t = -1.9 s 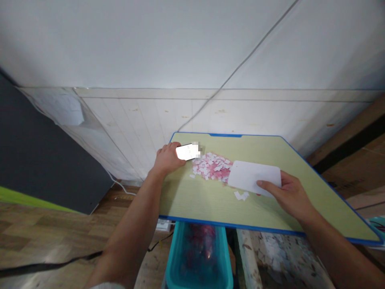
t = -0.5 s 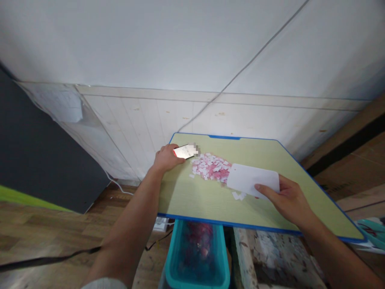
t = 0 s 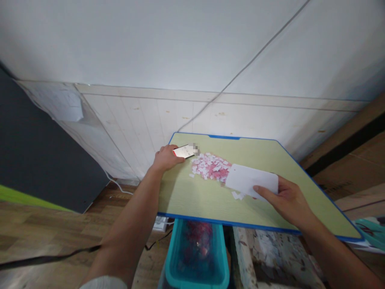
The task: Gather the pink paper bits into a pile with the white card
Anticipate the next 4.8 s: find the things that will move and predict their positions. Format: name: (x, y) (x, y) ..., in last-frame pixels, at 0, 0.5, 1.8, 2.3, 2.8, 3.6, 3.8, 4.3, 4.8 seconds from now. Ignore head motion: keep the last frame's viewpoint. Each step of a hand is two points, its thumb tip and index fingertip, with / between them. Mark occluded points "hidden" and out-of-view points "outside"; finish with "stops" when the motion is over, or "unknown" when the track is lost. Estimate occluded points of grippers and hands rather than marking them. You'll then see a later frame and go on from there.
white card: (251, 181) (249, 183) (243, 173) (239, 173) (242, 169) (237, 180) (234, 180) (232, 177) (238, 178)
left hand: (185, 159)/(179, 149) (185, 159)/(181, 147) (186, 154)/(185, 148) (185, 154)/(185, 148) (185, 154)/(185, 148) (185, 154)/(185, 148) (185, 154)/(186, 149) (182, 151)/(184, 147) (183, 178)/(185, 177)
right hand: (256, 187)/(255, 181) (254, 192)/(253, 187) (247, 180)/(248, 175) (244, 178)/(243, 172) (244, 176)/(244, 170) (241, 187)/(242, 181) (239, 187)/(239, 181) (237, 183)/(237, 178) (243, 188)/(242, 180)

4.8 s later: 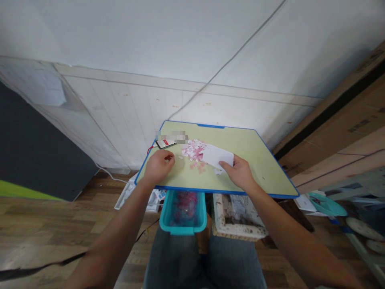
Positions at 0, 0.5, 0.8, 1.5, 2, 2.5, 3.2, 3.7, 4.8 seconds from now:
white card: (218, 157) (236, 167) (235, 168) (236, 167) (248, 172) (216, 167) (213, 172) (213, 171) (209, 161)
right hand: (221, 164)/(221, 159) (241, 174)/(240, 169) (244, 173)/(241, 170) (245, 170)/(242, 168) (256, 178)/(251, 173) (223, 171)/(222, 171) (220, 178)/(218, 175) (218, 176)/(216, 172) (216, 168)/(215, 167)

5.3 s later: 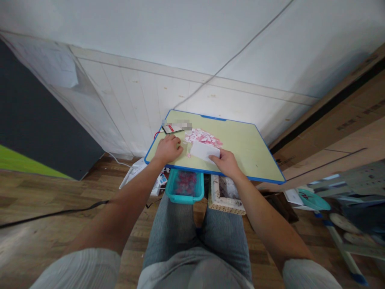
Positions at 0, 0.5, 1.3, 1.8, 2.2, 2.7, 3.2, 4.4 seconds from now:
white card: (205, 152) (206, 150) (207, 149) (216, 146) (201, 147) (199, 165) (218, 147) (211, 134)
left hand: (181, 147)/(180, 145) (179, 147)/(180, 145) (179, 147)/(180, 145) (179, 147)/(180, 145) (174, 143)/(178, 143) stops
right hand: (212, 156)/(211, 156) (211, 156)/(211, 157) (214, 153)/(214, 155) (221, 153)/(220, 152) (207, 152)/(207, 151) (207, 167)/(204, 165) (223, 152)/(223, 150) (216, 135)/(216, 132)

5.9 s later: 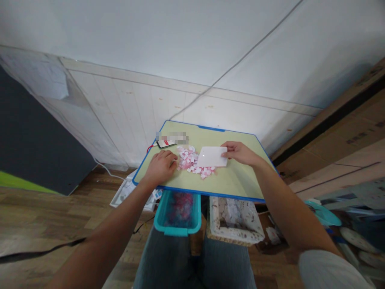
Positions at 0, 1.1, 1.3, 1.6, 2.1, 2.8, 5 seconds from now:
white card: (212, 157) (239, 165) (234, 169) (241, 161) (236, 166) (227, 166) (196, 138)
left hand: (175, 163)/(178, 161) (178, 164)/(178, 165) (179, 163)/(182, 162) (179, 152)/(180, 151) (180, 158)/(178, 160) (178, 157)/(177, 159) (163, 155)/(164, 157)
right hand: (223, 155)/(221, 150) (252, 166)/(249, 162) (245, 166)/(243, 162) (246, 162)/(245, 158) (243, 168)/(240, 165) (230, 167)/(229, 164) (198, 138)/(200, 138)

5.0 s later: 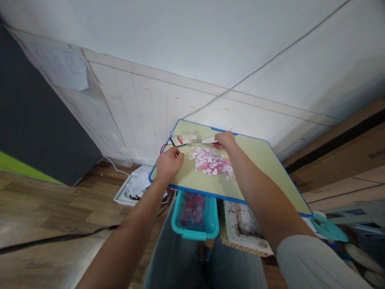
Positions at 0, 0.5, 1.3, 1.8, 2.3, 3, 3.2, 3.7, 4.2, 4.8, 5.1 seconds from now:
white card: (211, 140) (213, 139) (212, 136) (202, 139) (210, 139) (223, 155) (222, 159) (219, 165) (224, 168) (240, 185) (238, 181)
right hand: (213, 139)/(215, 139) (217, 139)/(218, 138) (216, 139)/(217, 132) (207, 139)/(205, 137) (215, 143)/(213, 141) (228, 158)/(227, 156) (228, 161)/(227, 159) (225, 168)/(221, 162) (233, 169)/(229, 164) (247, 187)/(245, 184) (245, 183)/(242, 180)

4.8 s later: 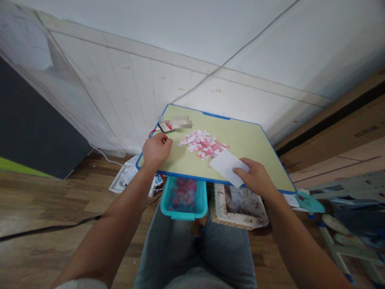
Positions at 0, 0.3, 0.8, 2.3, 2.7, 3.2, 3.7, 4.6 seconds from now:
white card: (229, 169) (227, 165) (215, 161) (223, 154) (222, 161) (217, 158) (218, 160) (220, 157)
right hand: (236, 169)/(234, 167) (234, 166)/(231, 163) (221, 162)/(219, 156) (227, 156)/(226, 153) (227, 163)/(224, 159) (223, 160)/(220, 155) (225, 161)/(222, 156) (226, 159)/(223, 154)

